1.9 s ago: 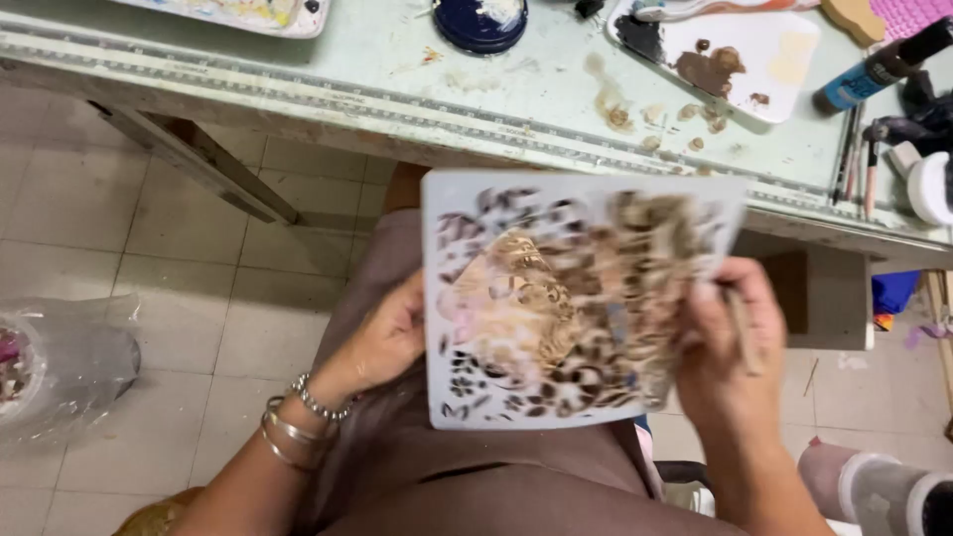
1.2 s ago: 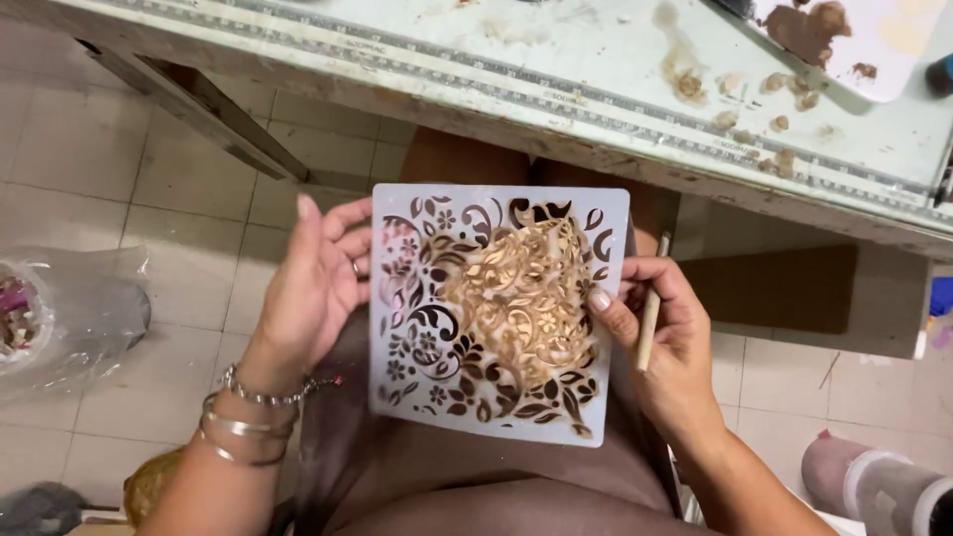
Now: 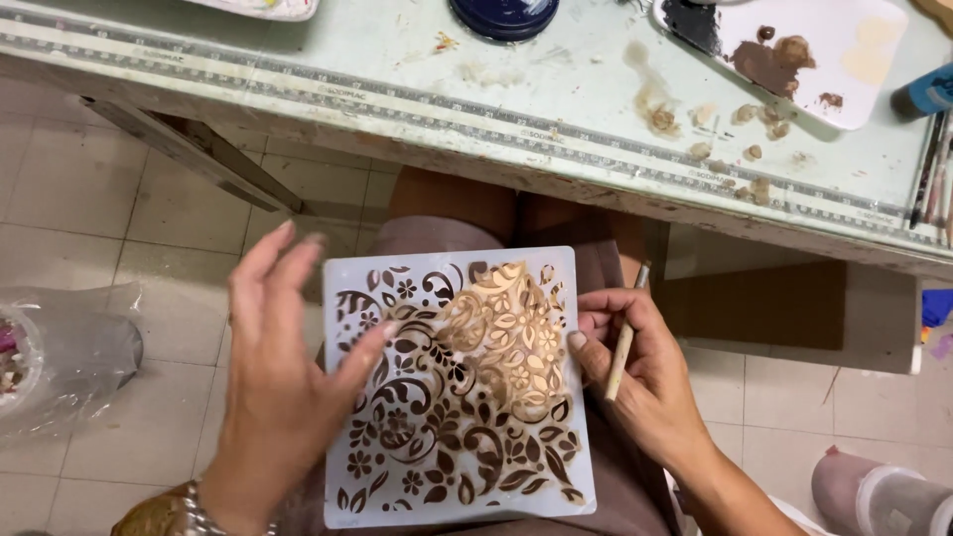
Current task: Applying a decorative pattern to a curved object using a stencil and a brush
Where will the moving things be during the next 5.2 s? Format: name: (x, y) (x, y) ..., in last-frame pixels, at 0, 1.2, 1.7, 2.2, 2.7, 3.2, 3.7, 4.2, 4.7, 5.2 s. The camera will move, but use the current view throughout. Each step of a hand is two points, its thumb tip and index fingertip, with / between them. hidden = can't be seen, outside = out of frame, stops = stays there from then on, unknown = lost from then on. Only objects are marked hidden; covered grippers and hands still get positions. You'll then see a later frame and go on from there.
floral plastic stencil: (454, 387) (462, 387) (459, 387) (459, 383) (456, 371) (454, 370) stops
wooden-handled stencil brush: (627, 333) (616, 328) (613, 326) (615, 319) (706, 321) (910, 108) outside outside outside (857, 24)
beige pot with brown pattern: (503, 339) (503, 339) (503, 339) (503, 339) (531, 326) stops
left hand: (399, 334)/(320, 242) (522, 414)/(537, 368) (527, 406)/(541, 365) (522, 401)/(543, 356) (532, 411)/(539, 350) stops
right hand: (574, 340)/(579, 308) (563, 339)/(567, 308) (562, 337)/(565, 304) (559, 336)/(569, 301) (682, 298)/(637, 273) (860, 97)/(829, 122) outside/(879, 6) outside/(831, 5) outside/(836, 7) (811, 26)/(791, 48)

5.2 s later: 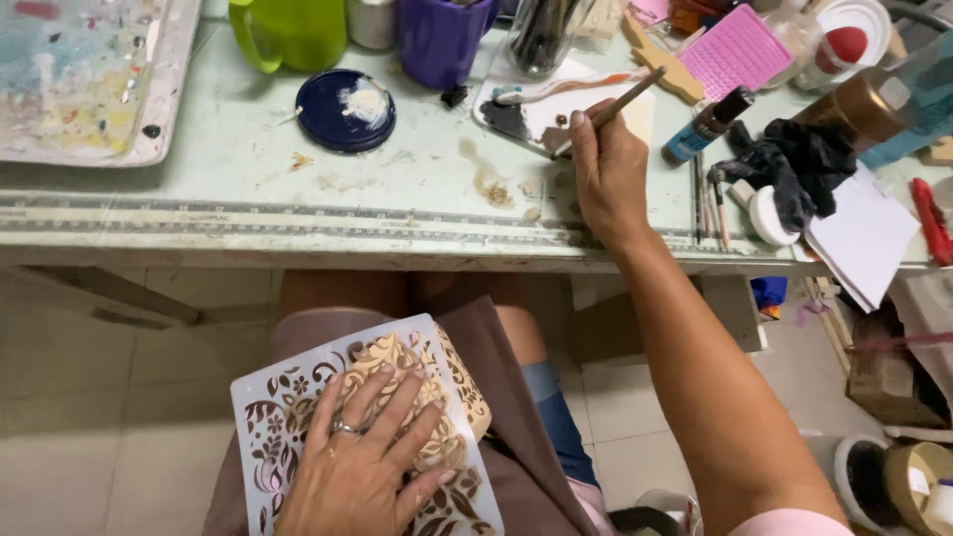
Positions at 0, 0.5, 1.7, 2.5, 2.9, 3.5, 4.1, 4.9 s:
wooden-handled stencil brush: (609, 112) (595, 115) (525, 294) (506, 355) (506, 370) (571, 206) (516, 293) (484, 349)
beige pot with brown pattern: (426, 387) (428, 386) (402, 391) (401, 392) (400, 394) (408, 391) (402, 393) (394, 393)
right hand: (580, 116)/(576, 130) (565, 122)/(571, 138) (481, 311)/(484, 336) (469, 351)/(456, 339) (476, 362)/(461, 349) (533, 209)/(536, 219) (474, 314)/(478, 331) (449, 368)/(457, 373)

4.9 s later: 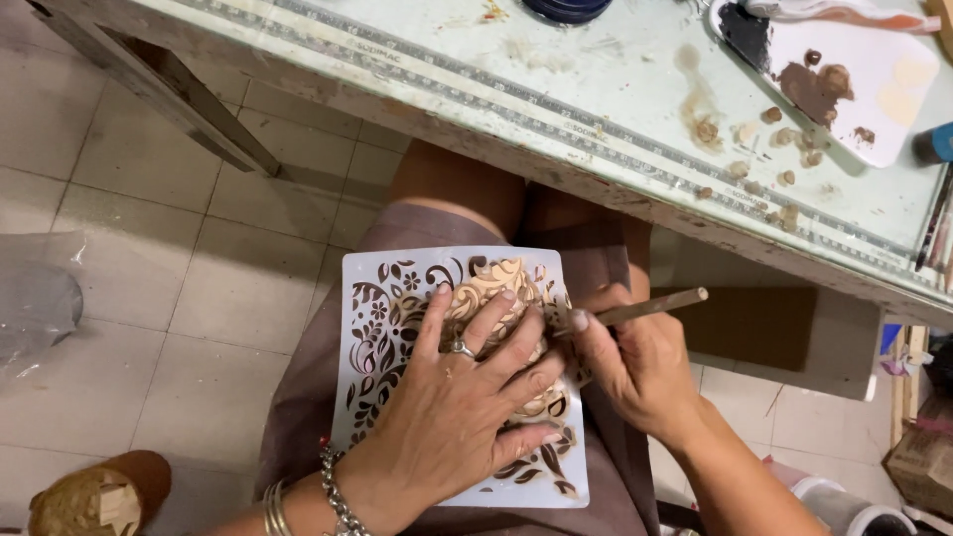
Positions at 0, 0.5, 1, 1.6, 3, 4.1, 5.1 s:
wooden-handled stencil brush: (628, 313) (613, 324) (611, 326) (627, 311) (639, 322) (624, 315) (670, 320)
right hand: (581, 321)/(582, 328) (568, 330)/(570, 322) (560, 327)/(555, 320) (576, 317)/(571, 324) (588, 325)/(583, 341) (578, 319)/(579, 326) (649, 303)/(630, 284)

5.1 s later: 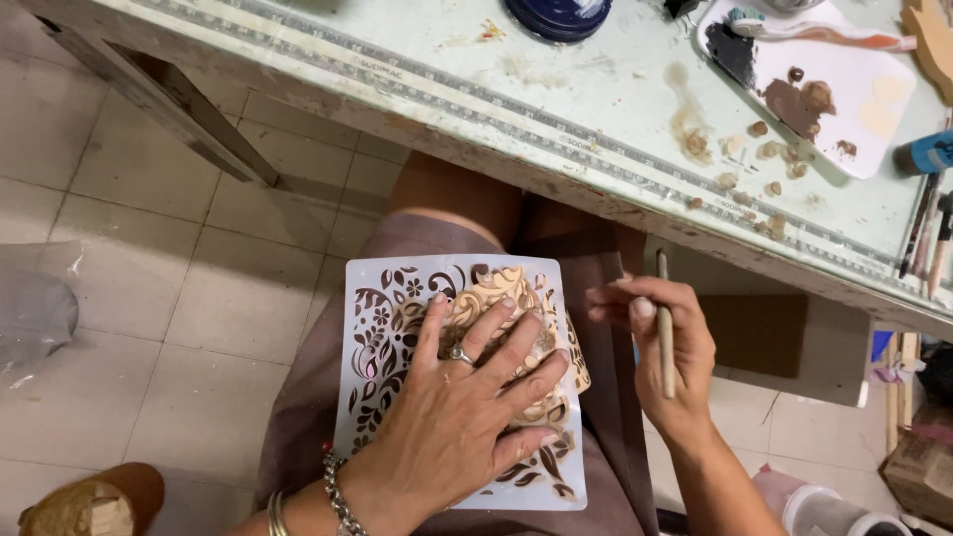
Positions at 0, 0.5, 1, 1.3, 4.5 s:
floral plastic stencil: (454, 381) (456, 380) (463, 379) (466, 384) outside
wooden-handled stencil brush: (664, 325) (627, 309) (628, 319) (647, 321) outside
beige pot with brown pattern: (517, 337) (517, 335) (516, 337) (520, 346) (653, 496)
left hand: (554, 436)/(563, 359) (553, 437)/(564, 357) (556, 442)/(569, 361) (570, 441)/(570, 355) (683, 444)/(672, 411)
right hand: (644, 308)/(625, 290) (591, 305)/(602, 290) (578, 310)/(609, 308) (595, 316)/(632, 316) outside

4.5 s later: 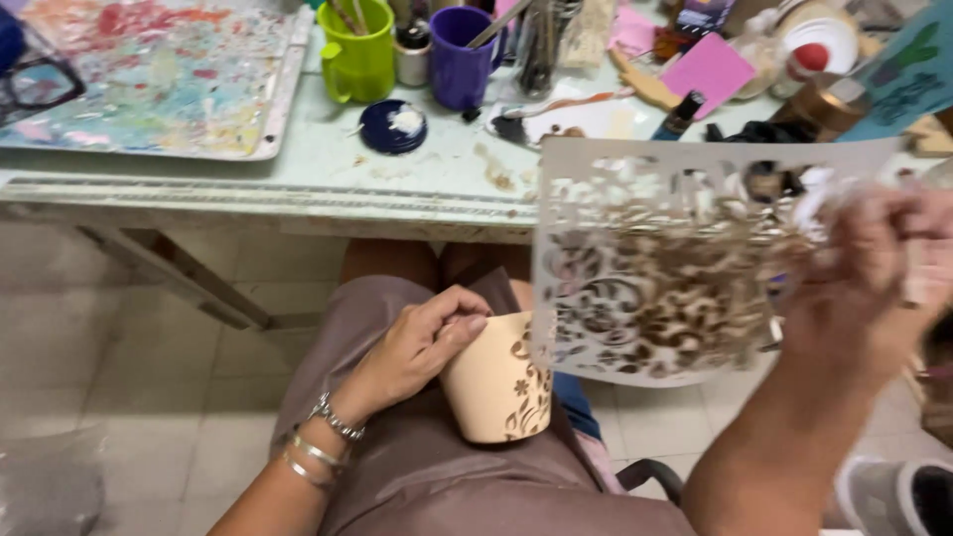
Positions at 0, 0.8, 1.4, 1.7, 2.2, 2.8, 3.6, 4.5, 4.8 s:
floral plastic stencil: (685, 256) (566, 256) (560, 255) (563, 271) (554, 253) (466, 317) (430, 302) (420, 309) (426, 309)
wooden-handled stencil brush: (911, 268) (755, 233) (752, 231) (734, 240) (699, 284) (601, 339) (563, 314) (545, 317) (546, 315)
beige pot with brown pattern: (497, 375) (506, 388) (504, 388) (500, 386) (484, 367) (519, 373) (525, 378) (490, 349) (490, 349)
left hand: (476, 321)/(485, 316) (486, 331)/(480, 354) (477, 326)/(477, 341) (464, 372)/(484, 305) (470, 371)/(468, 311) (460, 383)/(467, 350) (432, 421)/(451, 409) (467, 355)/(467, 322) (479, 346)/(487, 311)
right hand: (858, 206)/(887, 218) (714, 200)/(744, 217) (690, 217)/(735, 222) (684, 219)/(722, 229) (646, 256)/(675, 269) (547, 340)/(594, 334) (515, 318)/(555, 311) (502, 328)/(536, 317) (503, 325)/(538, 313)

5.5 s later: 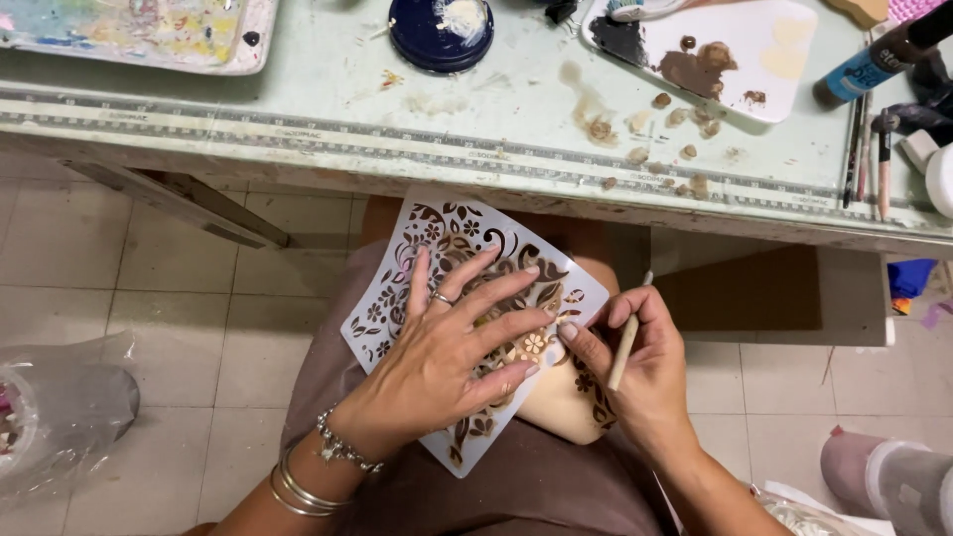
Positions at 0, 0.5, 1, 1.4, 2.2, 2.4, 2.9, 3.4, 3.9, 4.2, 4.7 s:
floral plastic stencil: (468, 320) (459, 328) (457, 338) (457, 340) (433, 337) (429, 337) (424, 340) (425, 340) (421, 343) stops
wooden-handled stencil brush: (628, 332) (627, 329) (619, 323) (617, 322) (624, 302) (708, 324) (613, 372) (623, 372) (614, 316) (576, 322) (565, 330)
beige pot with brown pattern: (560, 380) (563, 378) (560, 379) (560, 379) (548, 372) (546, 371) (538, 375) (538, 375) (538, 376) (532, 379) (531, 381)
left hand: (532, 370)/(549, 322) (537, 368)/(552, 322) (537, 365)/(543, 330) (547, 352)/(544, 329) (524, 350)/(541, 313) (525, 359)/(540, 314) (520, 360)/(534, 312) (521, 345)/(536, 309) (523, 352)/(533, 311) (524, 352)/(528, 312) (521, 355)/(523, 313)
right hand: (567, 330)/(615, 327) (574, 320)/(612, 324) (565, 319)/(604, 319) (561, 319)/(602, 317) (608, 300)/(611, 277) (677, 296)/(644, 283) (574, 374)/(568, 352) (593, 343)/(570, 343) (564, 331)/(562, 321) (538, 336)/(537, 317) (529, 339)/(523, 319)

